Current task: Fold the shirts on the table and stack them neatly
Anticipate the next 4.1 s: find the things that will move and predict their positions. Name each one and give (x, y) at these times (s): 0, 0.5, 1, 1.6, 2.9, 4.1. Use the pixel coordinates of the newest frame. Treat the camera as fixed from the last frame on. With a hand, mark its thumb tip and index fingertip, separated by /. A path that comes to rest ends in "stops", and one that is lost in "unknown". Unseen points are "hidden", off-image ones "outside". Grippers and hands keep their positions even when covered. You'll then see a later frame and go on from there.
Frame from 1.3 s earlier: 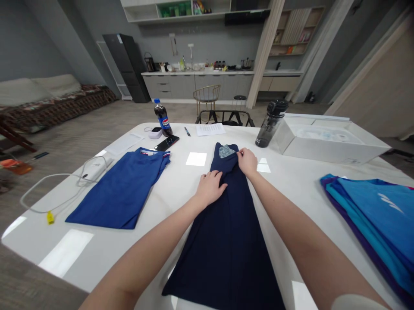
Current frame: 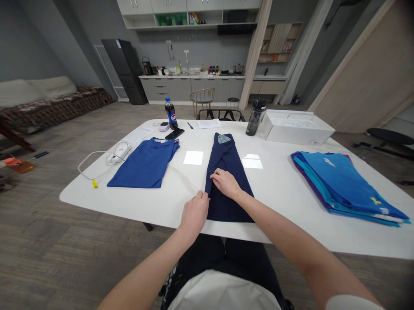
left hand: (207, 199)/(206, 200) (235, 217)/(236, 218) (235, 213)/(230, 212) (240, 224)/(230, 216) (229, 154)/(227, 148) (210, 214)/(227, 214)
right hand: (213, 179)/(211, 180) (231, 183)/(227, 184) (229, 173)/(228, 174) (226, 139)/(232, 142) (226, 140)/(225, 138) (263, 216)/(251, 216)

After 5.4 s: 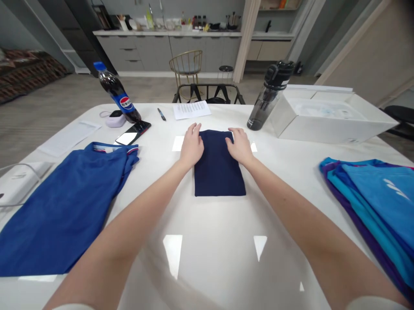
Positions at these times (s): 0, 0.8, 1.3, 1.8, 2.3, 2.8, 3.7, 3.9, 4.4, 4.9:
navy T-shirt: (219, 164) (215, 157) (216, 160) (218, 169) (217, 176) (226, 301) (232, 288) outside hidden hidden
left hand: (201, 137)/(202, 124) (215, 168)/(215, 156) (217, 173)/(219, 165) (218, 202)/(219, 184) (196, 209)/(202, 206) outside (203, 212)/(201, 205) (224, 226)/(222, 221) unknown
right hand: (226, 137)/(226, 129) (221, 165)/(219, 155) (223, 182)/(224, 167) (241, 206)/(246, 189) (242, 199)/(244, 198) (256, 309)/(260, 303) (237, 217)/(240, 208) (270, 241)/(266, 235) unknown

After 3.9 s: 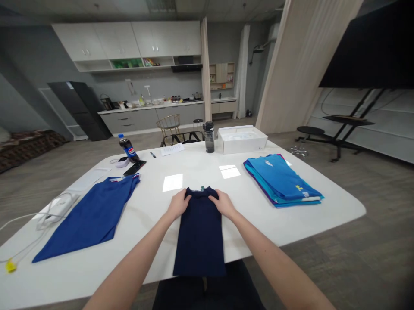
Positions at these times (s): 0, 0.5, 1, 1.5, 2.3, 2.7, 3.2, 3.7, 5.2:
navy T-shirt: (201, 228) (281, 208) (297, 169) (282, 172) (276, 174) stops
royal blue polo shirt with striped trim: (91, 215) (91, 215) (91, 215) (91, 215) (95, 213) (97, 214) (134, 219) (162, 223) (188, 204)
left hand: (189, 196)/(190, 196) (268, 183)/(266, 182) (273, 142)/(269, 141) (242, 185)/(244, 183) (114, 200)/(112, 196) (107, 196)/(109, 197) (159, 247)/(167, 249) (147, 194)/(138, 191) (158, 188)/(156, 181)
right hand: (210, 196)/(211, 196) (309, 188)/(305, 187) (298, 138)/(298, 137) (256, 171)/(255, 171) (133, 208)/(133, 209) (139, 207)/(138, 208) (166, 189)/(168, 191) (169, 225)/(167, 219) (204, 183)/(205, 181)

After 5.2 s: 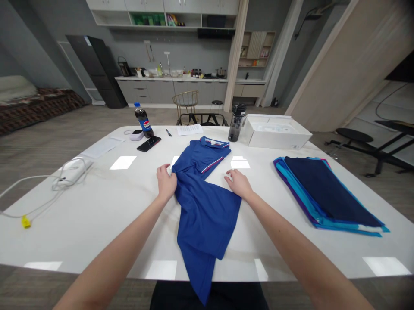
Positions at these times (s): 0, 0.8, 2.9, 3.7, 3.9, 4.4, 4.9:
royal blue polo shirt with striped trim: (203, 196) (203, 190) (202, 175) (206, 177) (205, 175) stops
left hand: (173, 173)/(172, 165) (205, 163)/(204, 163) (187, 163)/(176, 157) (186, 161)/(175, 156) (186, 160)/(173, 158) (191, 148)/(187, 144) (191, 145)/(190, 141)
right hand: (226, 177)/(227, 174) (224, 168)/(226, 168) (255, 161)/(257, 164) (245, 157)/(253, 157) (236, 154)/(241, 150) unknown

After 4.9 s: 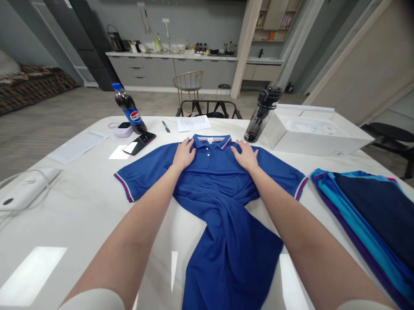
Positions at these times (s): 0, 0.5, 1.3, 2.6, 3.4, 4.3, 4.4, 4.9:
royal blue polo shirt with striped trim: (219, 198) (219, 210) (209, 250) (213, 261) (212, 258) (216, 251) (216, 241) (214, 238)
left hand: (195, 148)/(194, 141) (215, 196)/(216, 183) (160, 308)/(179, 302) outside outside (167, 262)/(163, 232) (181, 245)/(180, 218) (172, 191)/(166, 176)
right hand: (232, 147)/(236, 141) (230, 204)/(233, 194) outside/(236, 309) outside outside (274, 259)/(271, 234) (258, 242)/(255, 218) (259, 203)/(257, 186)

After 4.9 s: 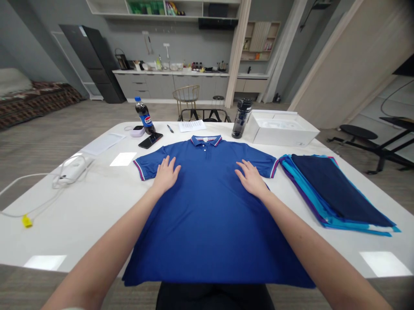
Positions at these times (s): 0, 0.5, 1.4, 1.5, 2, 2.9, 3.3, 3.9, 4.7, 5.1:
royal blue polo shirt with striped trim: (208, 196) (209, 198) (209, 189) (209, 189) (212, 190) (220, 190) (223, 191) (214, 187) (202, 190) (202, 190)
left hand: (179, 166)/(174, 158) (163, 158)/(154, 156) (200, 146)/(196, 143) (200, 146)/(197, 143) (205, 149)/(198, 145) (231, 140)/(231, 139) (231, 144)/(231, 143) (217, 132)/(218, 139) (202, 137)/(201, 139) (203, 151)/(203, 147)
right hand: (237, 170)/(237, 163) (246, 157)/(253, 155) (220, 146)/(223, 143) (220, 146)/(224, 142) (224, 145)/(228, 142) (269, 152)/(266, 154) (272, 152)/(269, 154) (219, 125)/(217, 125) (230, 136)/(230, 139) (223, 143)/(223, 140)

